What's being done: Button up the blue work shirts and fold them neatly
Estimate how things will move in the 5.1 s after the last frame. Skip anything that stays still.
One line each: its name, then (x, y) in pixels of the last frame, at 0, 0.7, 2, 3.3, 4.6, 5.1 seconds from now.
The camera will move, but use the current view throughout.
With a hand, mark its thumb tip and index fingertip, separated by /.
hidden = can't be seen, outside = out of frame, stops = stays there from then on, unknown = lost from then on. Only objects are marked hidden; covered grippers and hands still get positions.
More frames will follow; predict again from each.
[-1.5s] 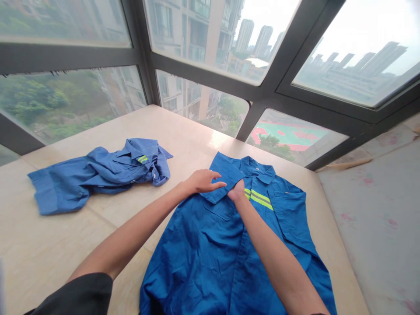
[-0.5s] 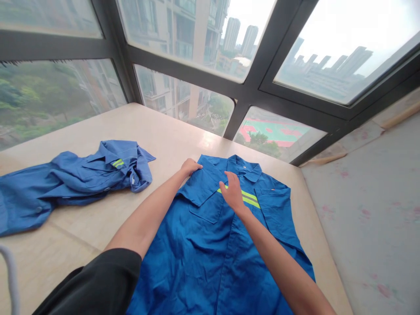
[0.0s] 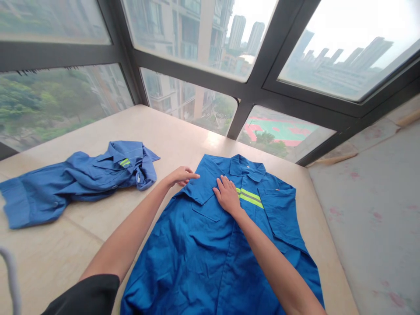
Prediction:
bright blue work shirt with yellow stripes: (228, 238) (232, 247) (229, 240) (235, 237) (237, 219) (235, 219)
left hand: (201, 177)/(194, 176) (174, 193)/(177, 192) (201, 193)/(197, 179) (237, 248)/(231, 224) (245, 253)/(245, 229) (243, 251)/(244, 231)
right hand: (215, 189)/(217, 179) (215, 189)/(215, 181) (227, 193)/(226, 181) (259, 246)/(259, 226) (280, 267)/(285, 247) (289, 277)/(295, 258)

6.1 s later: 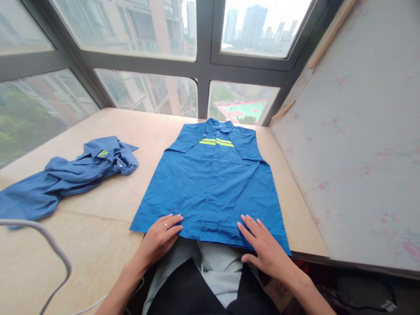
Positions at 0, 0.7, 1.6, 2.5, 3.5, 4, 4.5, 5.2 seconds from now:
bright blue work shirt with yellow stripes: (213, 178) (212, 176) (212, 179) (219, 189) (213, 183) (212, 180) (209, 175) (208, 176)
left hand: (174, 230)/(185, 226) (173, 223)/(180, 221) (155, 214)/(165, 209) (80, 190)/(103, 180) (163, 127)/(169, 130) (182, 138)/(184, 142) (183, 138)/(181, 140) (198, 147)/(194, 142)
right hand: (245, 248)/(236, 223) (271, 236)/(261, 230) (295, 221)/(292, 216) (336, 194)/(318, 193) (273, 136)/(271, 143) (248, 140)/(251, 146) (247, 139)/(250, 145) (221, 150)/(222, 143)

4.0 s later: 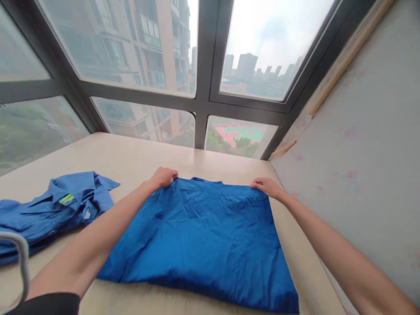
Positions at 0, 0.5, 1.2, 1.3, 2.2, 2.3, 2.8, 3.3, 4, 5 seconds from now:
bright blue work shirt with yellow stripes: (207, 234) (203, 228) (202, 229) (200, 229) (203, 229) (203, 229) (205, 226) (201, 222) (196, 226) (199, 242)
left hand: (175, 177)/(176, 179) (175, 176)/(173, 178) (192, 189)/(188, 180) (195, 195)/(190, 183) (165, 198)/(166, 186) (165, 198)/(166, 187) (162, 195)/(163, 187) (200, 240)/(197, 222) (147, 246)/(140, 231) (133, 269)/(129, 250)
right hand: (249, 184)/(253, 189) (249, 182)/(252, 187) (219, 194)/(220, 184) (204, 202)/(206, 188) (232, 203)/(233, 192) (234, 202)/(235, 192) (240, 198)/(238, 195) (210, 232)/(209, 217) (254, 274)/(253, 249) (267, 285)/(265, 271)

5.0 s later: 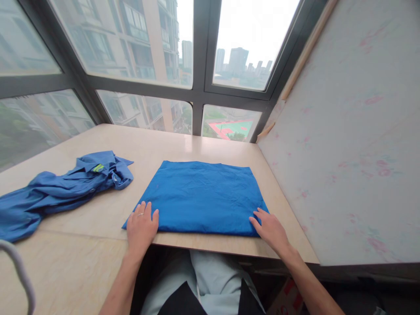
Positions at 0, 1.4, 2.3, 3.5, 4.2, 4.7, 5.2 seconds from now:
bright blue work shirt with yellow stripes: (202, 195) (212, 199) (218, 199) (215, 202) (219, 204) (200, 199) (207, 197)
left hand: (156, 211)/(150, 203) (150, 244)/(145, 238) (156, 219)/(154, 219) (189, 205)/(188, 193) (193, 220)/(189, 201) (172, 199)/(167, 175) (235, 216)/(231, 195)
right hand: (251, 217)/(250, 212) (248, 214)/(246, 211) (257, 208)/(256, 207) (172, 174)/(180, 168) (184, 170)/(189, 167) (179, 144)/(184, 140) (215, 167)/(216, 166)

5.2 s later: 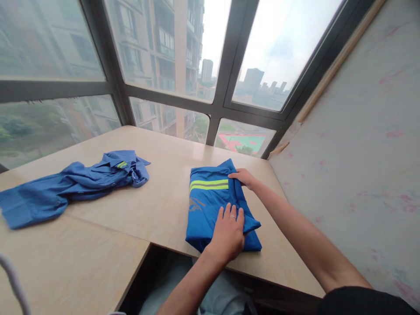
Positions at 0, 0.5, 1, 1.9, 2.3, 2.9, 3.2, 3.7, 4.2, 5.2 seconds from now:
bright blue work shirt with yellow stripes: (218, 206) (220, 208) (222, 210) (221, 209) (222, 210) (227, 211) (228, 216) stops
left hand: (246, 230)/(242, 208) (249, 232)/(243, 216) (251, 239)/(245, 219) (257, 246)/(246, 219) (227, 251)/(235, 240) (193, 242)/(212, 228) (194, 233)/(196, 219) (207, 227)/(203, 226) (217, 221)/(218, 223) (218, 236)/(212, 229)
right hand: (228, 177)/(229, 177) (230, 188)/(231, 189) (233, 187)/(233, 188) (231, 196)/(236, 182) (226, 207)/(226, 196) (233, 212)/(232, 200) (236, 215)/(235, 203) (217, 189)/(220, 178) (206, 183)/(208, 176) (220, 201)/(220, 192)

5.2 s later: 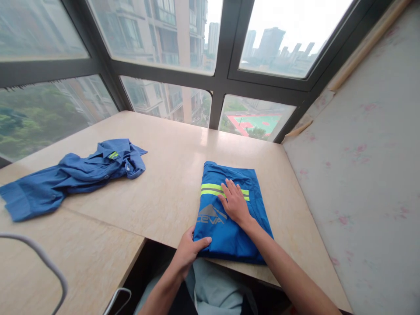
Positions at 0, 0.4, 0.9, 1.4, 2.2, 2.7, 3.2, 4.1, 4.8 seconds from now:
bright blue work shirt with yellow stripes: (231, 212) (231, 212) (236, 212) (242, 211) (245, 210) (246, 212) (245, 212) (242, 210) (241, 208)
left hand: (214, 238)/(210, 225) (210, 237)/(208, 231) (210, 240)/(208, 241) (210, 241)/(207, 229) (215, 226)/(215, 227) (219, 228)/(215, 229) (237, 220)/(229, 195) (234, 218)/(223, 196) (233, 194)/(227, 182)
right hand: (221, 194)/(221, 183) (234, 192)/(236, 184) (240, 192)/(241, 185) (247, 192)/(249, 185) (251, 192)/(252, 187) (225, 176)/(228, 167) (219, 176)/(224, 166) (217, 175)/(223, 166) (238, 198)/(246, 187)

